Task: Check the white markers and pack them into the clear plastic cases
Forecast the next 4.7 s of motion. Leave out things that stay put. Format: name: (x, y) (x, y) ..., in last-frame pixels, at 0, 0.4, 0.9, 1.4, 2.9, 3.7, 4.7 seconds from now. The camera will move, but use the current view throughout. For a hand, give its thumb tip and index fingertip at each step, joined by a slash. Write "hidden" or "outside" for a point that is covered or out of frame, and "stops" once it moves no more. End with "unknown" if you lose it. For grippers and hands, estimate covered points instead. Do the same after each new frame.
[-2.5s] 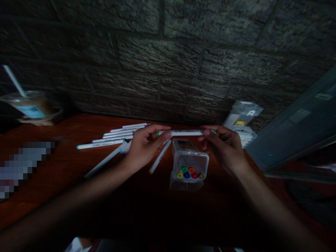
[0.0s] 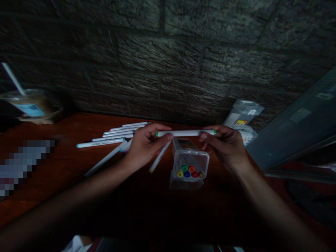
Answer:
left hand: (173, 136)/(172, 131) (174, 137)/(172, 134) (164, 124)/(169, 123) (170, 130)/(170, 125) (162, 122)/(169, 123) (174, 138)/(170, 137) (167, 126)/(170, 124)
right hand: (200, 134)/(202, 130) (198, 136)/(200, 132) (208, 127)/(202, 126) (203, 131)/(201, 127) (208, 128)/(204, 124) (196, 136)/(202, 134) (209, 124)/(203, 125)

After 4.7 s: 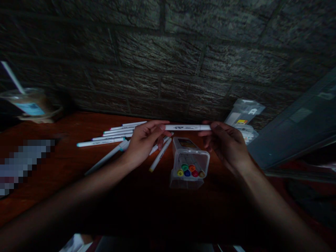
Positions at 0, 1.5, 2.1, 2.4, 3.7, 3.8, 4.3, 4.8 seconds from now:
white marker with green ends: (187, 127) (189, 124) (206, 106) (206, 117) (189, 106) (191, 108) (191, 97) (193, 111)
left hand: (168, 125)/(171, 123) (168, 123)/(172, 118) (193, 89)/(197, 89) (203, 115)/(207, 104) (190, 104)/(183, 90) (192, 107)/(186, 95) (190, 104)/(182, 90) (195, 111)/(192, 96)
right hand: (210, 123)/(204, 124) (215, 123)/(207, 122) (225, 119)/(216, 117) (209, 128)/(207, 122) (179, 106)/(172, 94) (177, 108)/(169, 96) (201, 101)/(194, 89) (184, 112)/(173, 110)

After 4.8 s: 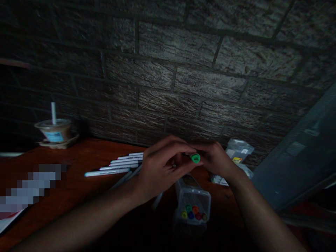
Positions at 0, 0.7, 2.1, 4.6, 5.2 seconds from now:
white marker with green ends: (195, 157) (196, 160) (194, 165) (230, 236) (202, 214)
left hand: (197, 161)/(196, 153) (198, 164)/(197, 156) (190, 159)/(188, 160) (189, 165)/(191, 165) (189, 165)/(191, 165)
right hand: (188, 154)/(178, 152) (189, 153)/(180, 147) (194, 168)/(192, 165) outside (210, 230)/(206, 233)

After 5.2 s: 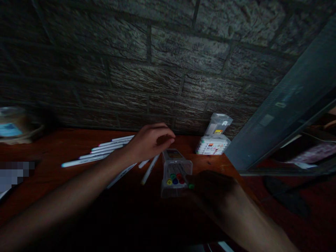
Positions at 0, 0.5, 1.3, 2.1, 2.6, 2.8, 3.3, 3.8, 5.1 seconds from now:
white marker with dark purple ends: (124, 138) (124, 138) hidden (128, 138) (136, 129) (158, 129) (175, 141) (176, 144) (176, 144)
left hand: (172, 139)/(175, 140) (172, 139)/(175, 140) (136, 125)/(138, 127) (121, 141)/(125, 142) (129, 132)/(132, 130) (149, 133)/(152, 128) (165, 145)/(166, 137) (165, 149)/(166, 142) (162, 145)/(167, 141)
right hand: (191, 189)/(188, 192) (187, 186)/(183, 184) (182, 125)/(180, 133) (178, 140)/(175, 146) (179, 139)/(176, 144) (185, 132)/(181, 136) (190, 141)/(190, 141) stops

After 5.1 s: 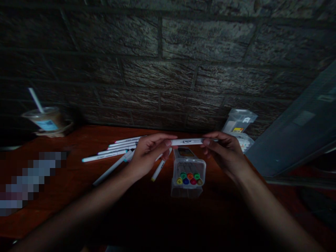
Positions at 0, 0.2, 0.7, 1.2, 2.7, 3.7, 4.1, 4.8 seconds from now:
right hand: (203, 140)/(204, 138) (205, 140)/(206, 138) (206, 138)/(206, 139) (201, 143)/(203, 147) (206, 135)/(207, 140) (202, 140)/(203, 142) (205, 137)/(206, 142) (205, 137)/(206, 142)

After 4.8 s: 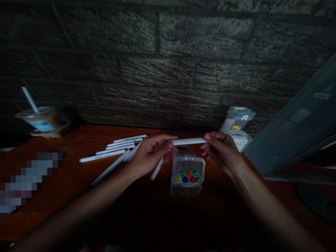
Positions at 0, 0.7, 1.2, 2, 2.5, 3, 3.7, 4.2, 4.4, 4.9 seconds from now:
left hand: (174, 144)/(179, 139) (177, 147)/(174, 146) (175, 144)/(175, 140) (170, 141)/(177, 136) (174, 144)/(177, 139) (176, 147)/(174, 146) (173, 142)/(177, 139) (169, 142)/(177, 137) stops
right hand: (204, 135)/(204, 141) (194, 147)/(196, 144) (198, 140)/(200, 140) (202, 136)/(202, 136) (200, 139)/(201, 139) (196, 143)/(198, 144) (200, 138)/(202, 139) (202, 135)/(204, 139) (202, 134)/(205, 140) (201, 135)/(203, 137)

